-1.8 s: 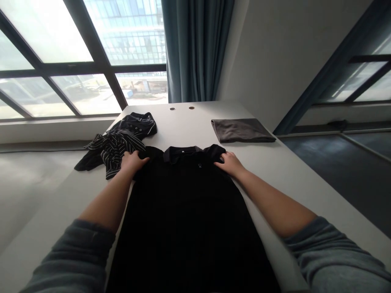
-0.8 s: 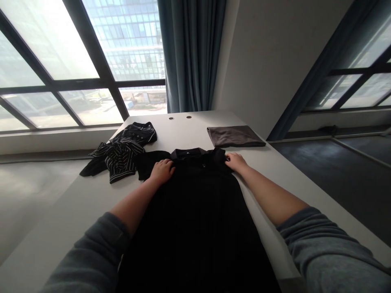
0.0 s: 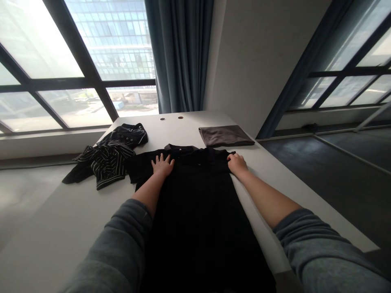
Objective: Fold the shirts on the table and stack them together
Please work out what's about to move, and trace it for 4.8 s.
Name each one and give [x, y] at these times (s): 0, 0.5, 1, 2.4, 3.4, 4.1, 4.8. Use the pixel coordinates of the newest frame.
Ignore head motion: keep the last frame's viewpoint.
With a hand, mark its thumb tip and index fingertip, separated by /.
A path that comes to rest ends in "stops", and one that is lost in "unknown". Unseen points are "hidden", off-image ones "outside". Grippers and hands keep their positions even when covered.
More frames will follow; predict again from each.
left hand: [174, 159]/[169, 155] [164, 213]/[167, 197] [165, 210]/[167, 195] [149, 236]/[153, 218] [124, 171]/[121, 173] [149, 175]/[148, 168] [148, 176]/[145, 168]
right hand: [230, 161]/[227, 160] [212, 183]/[210, 172] [212, 179]/[211, 168] [242, 230]/[233, 214] [234, 156]/[235, 155] [222, 161]/[223, 155] [232, 163]/[239, 156]

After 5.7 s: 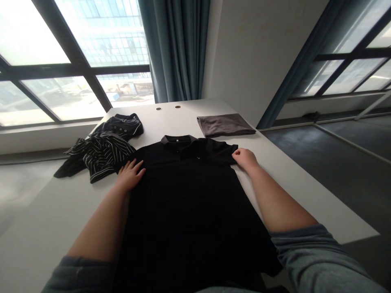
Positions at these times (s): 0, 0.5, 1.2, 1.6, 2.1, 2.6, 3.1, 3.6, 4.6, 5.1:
black polo shirt: [187, 199] [188, 199] [186, 197] [186, 196] [186, 196] [186, 197] [184, 197] [189, 208] stops
left hand: [144, 168]/[142, 161] [144, 169]/[142, 161] [175, 143]/[171, 142] [182, 146]/[176, 144] [182, 148]/[176, 143] [168, 139]/[161, 131] [162, 148]/[163, 144] [154, 187]/[167, 183] [164, 176]/[165, 176] [160, 175]/[162, 173]
right hand: [234, 155]/[234, 157] [235, 153]/[237, 156] [188, 141]/[187, 140] [183, 143]/[185, 139] [189, 141]/[185, 142] [189, 140]/[190, 132] [195, 142]/[193, 142] [208, 179]/[200, 177] [198, 168]/[198, 171] [199, 172]/[194, 166]

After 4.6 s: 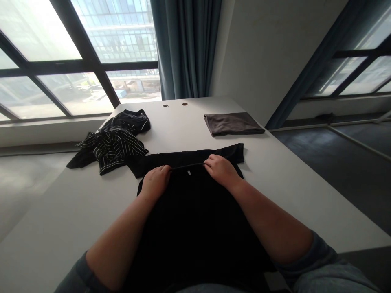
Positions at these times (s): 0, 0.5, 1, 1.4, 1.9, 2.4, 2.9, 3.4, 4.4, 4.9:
black polo shirt: [193, 202] [193, 202] [194, 201] [193, 201] [193, 202] [192, 201] [191, 191] stops
left hand: [170, 172]/[171, 172] [167, 170]/[169, 168] [165, 168]/[168, 164] [164, 165]/[164, 169] [166, 167]/[166, 167] [165, 174]/[165, 173] [164, 134]/[160, 134] [166, 134]/[164, 134] [182, 146]/[179, 138] [183, 145]/[180, 138]
right hand: [204, 165]/[204, 168] [205, 169]/[201, 163] [207, 162]/[204, 162] [207, 159]/[206, 162] [207, 162]/[201, 159] [208, 171]/[204, 170] [201, 132]/[201, 132] [198, 130]/[199, 130] [185, 146]/[186, 139] [187, 144]/[186, 138]

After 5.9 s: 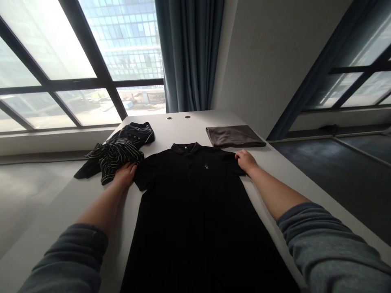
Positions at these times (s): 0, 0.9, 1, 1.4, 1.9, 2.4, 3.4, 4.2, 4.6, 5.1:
left hand: [135, 166]/[136, 163] [158, 172]/[154, 164] [156, 173]/[152, 165] [159, 170]/[155, 164] [184, 164]/[187, 160] [185, 163]/[188, 160] [184, 164]/[188, 161] [182, 163]/[185, 162] [183, 163]/[185, 161] [187, 164]/[186, 161]
right hand: [240, 158]/[235, 158] [223, 165]/[223, 156] [224, 166]/[225, 157] [222, 165]/[224, 156] [193, 161]/[190, 160] [188, 161]/[190, 161] [190, 159]/[189, 161] [188, 160]/[185, 161] [187, 161]/[187, 160] [193, 161]/[188, 158]

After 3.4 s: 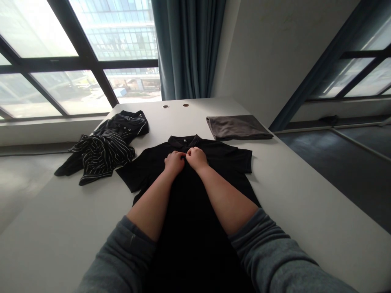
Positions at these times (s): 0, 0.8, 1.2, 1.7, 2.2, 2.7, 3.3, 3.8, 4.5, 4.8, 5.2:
black polo shirt: [192, 200] [192, 201] [192, 201] [191, 201] [191, 201] [192, 201] [191, 201] [192, 211] [192, 218] stops
left hand: [182, 159]/[186, 155] [180, 158]/[184, 157] [181, 158]/[183, 156] [185, 159]/[184, 155] [186, 157]/[186, 156] [186, 157]/[186, 157] [186, 158]/[185, 156] [186, 172]/[188, 170] [184, 176]/[184, 179] [182, 176]/[182, 181] [188, 176]/[181, 176]
right hand: [188, 154]/[187, 155] [187, 155]/[183, 155] [186, 155]/[185, 154] [192, 156]/[186, 152] [192, 155]/[188, 153] [189, 156]/[186, 154] [189, 156]/[186, 155] [192, 169]/[187, 169] [189, 178]/[190, 174] [188, 179]/[188, 177] [188, 177]/[188, 171]

